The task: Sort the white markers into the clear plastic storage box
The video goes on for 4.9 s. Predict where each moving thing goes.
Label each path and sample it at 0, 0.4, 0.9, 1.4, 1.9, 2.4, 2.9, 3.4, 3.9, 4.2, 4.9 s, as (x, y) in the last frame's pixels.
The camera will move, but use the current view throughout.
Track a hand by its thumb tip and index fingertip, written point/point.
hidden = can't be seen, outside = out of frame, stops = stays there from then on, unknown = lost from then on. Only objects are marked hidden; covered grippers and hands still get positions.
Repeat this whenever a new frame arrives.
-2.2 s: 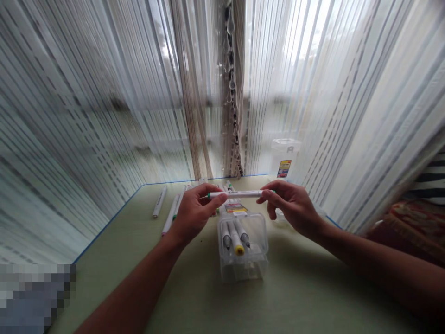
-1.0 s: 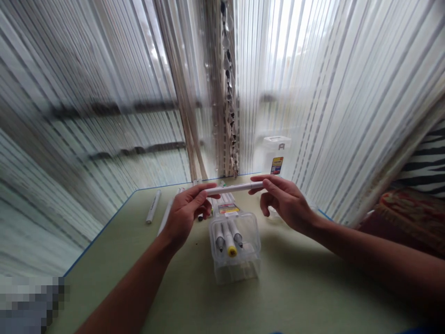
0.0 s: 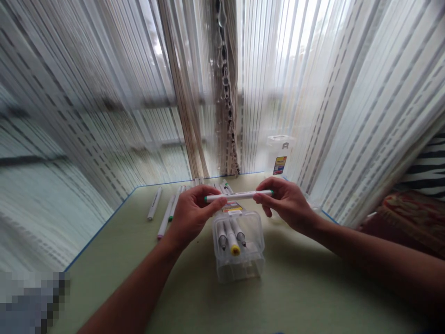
left hand: (230, 201)/(222, 197) (224, 195)/(224, 189) (229, 199)/(224, 195) (222, 195)/(223, 192) (228, 202)/(223, 194) (225, 198)/(224, 195) (227, 200)/(224, 196) (225, 201)/(225, 196) (223, 197)/(223, 195) (227, 201)/(223, 195) (218, 193)/(222, 191)
right hand: (254, 197)/(258, 195) (258, 189)/(254, 187) (257, 193)/(255, 193) (258, 191)/(253, 190) (255, 199)/(253, 192) (256, 195)/(253, 194) (255, 196)/(254, 194) (255, 196)/(253, 194) (256, 193)/(253, 194) (255, 199)/(253, 193) (261, 186)/(253, 187)

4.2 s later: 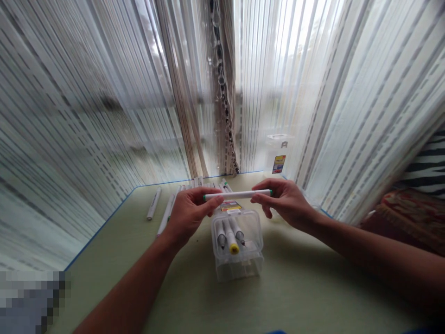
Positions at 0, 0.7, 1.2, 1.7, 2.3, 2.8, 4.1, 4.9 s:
left hand: (226, 200)/(222, 193) (217, 192)/(221, 190) (210, 189)/(219, 189) (214, 190)/(219, 187) (227, 199)/(221, 194) (220, 192)/(221, 187) (226, 198)/(220, 195) (227, 199)/(221, 195)
right hand: (253, 198)/(251, 192) (259, 185)/(251, 186) (263, 182)/(253, 184) (263, 180)/(253, 184) (253, 195)/(253, 193) (258, 186)/(253, 186) (255, 192)/(255, 191) (253, 194)/(251, 189)

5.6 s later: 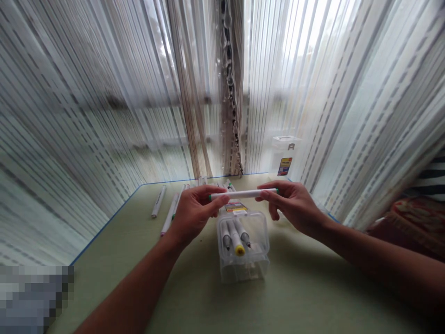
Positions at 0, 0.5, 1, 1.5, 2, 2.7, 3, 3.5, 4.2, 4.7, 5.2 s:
left hand: (231, 199)/(228, 194) (228, 195)/(228, 190) (226, 194)/(227, 189) (219, 190)/(225, 188) (214, 187)/(223, 186) (227, 193)/(225, 189) (233, 199)/(226, 194) (223, 189)/(225, 186) (225, 190)/(226, 188) (233, 200)/(228, 194) (230, 197)/(228, 192)
right hand: (261, 194)/(256, 191) (264, 191)/(258, 189) (263, 190)/(258, 188) (267, 187)/(259, 187) (272, 185)/(258, 185) (265, 187)/(260, 190) (260, 194)/(261, 194) (266, 185)/(258, 188) (268, 183)/(261, 187) (262, 194)/(262, 193) (263, 192)/(261, 187)

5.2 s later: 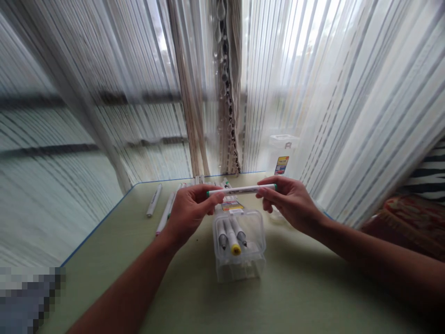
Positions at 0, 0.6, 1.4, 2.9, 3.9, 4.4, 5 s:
white marker with green ends: (242, 190) (239, 186) (238, 184) (237, 183) (238, 183) (237, 183) (241, 185)
left hand: (227, 196)/(225, 191) (213, 186)/(219, 184) (211, 185)/(216, 183) (209, 186)/(213, 182) (210, 183)/(214, 183) (210, 184)/(213, 182) (215, 191)/(224, 182)
right hand: (259, 191)/(258, 186) (267, 182)/(257, 181) (268, 179)/(261, 180) (262, 187)/(261, 176) (263, 183)/(260, 181) (263, 181)/(260, 180) (262, 185)/(259, 181)

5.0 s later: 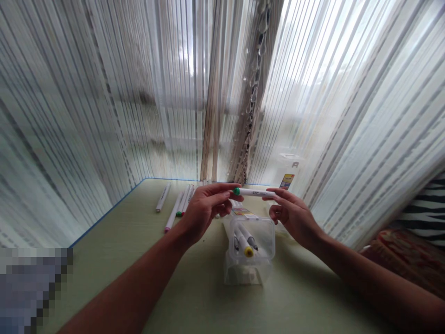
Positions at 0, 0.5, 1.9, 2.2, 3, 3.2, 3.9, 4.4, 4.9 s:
left hand: (234, 194)/(241, 188) (231, 191)/(238, 186) (229, 194)/(227, 192) (234, 199)/(227, 196) (236, 200)/(232, 189) (240, 205)/(237, 191) (232, 198)/(227, 195) (228, 196)/(222, 190) (237, 201)/(233, 191)
right hand: (272, 195)/(269, 192) (273, 194)/(269, 191) (278, 201)/(275, 195) (279, 208)/(274, 197) (271, 196)/(265, 194) (268, 198)/(263, 195) (276, 203)/(270, 195) (274, 199)/(267, 193) (264, 202)/(258, 199)

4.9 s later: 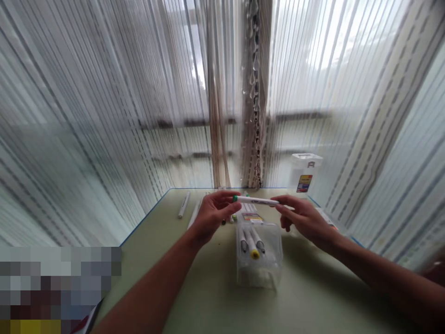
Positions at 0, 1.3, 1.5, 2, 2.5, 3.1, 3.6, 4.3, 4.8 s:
left hand: (244, 206)/(241, 197) (239, 201)/(238, 197) (237, 199)/(236, 194) (245, 205)/(242, 194) (239, 198)/(238, 194) (240, 200)/(236, 193) (241, 201)/(237, 192) (242, 203)/(241, 194) (239, 201)/(236, 195)
right hand: (274, 205)/(270, 203) (283, 213)/(279, 203) (285, 201)/(281, 195) (280, 199)/(275, 198) (282, 198)/(279, 195) (285, 209)/(282, 201) (283, 198)/(278, 196) (282, 199)/(278, 195) (283, 205)/(280, 198)

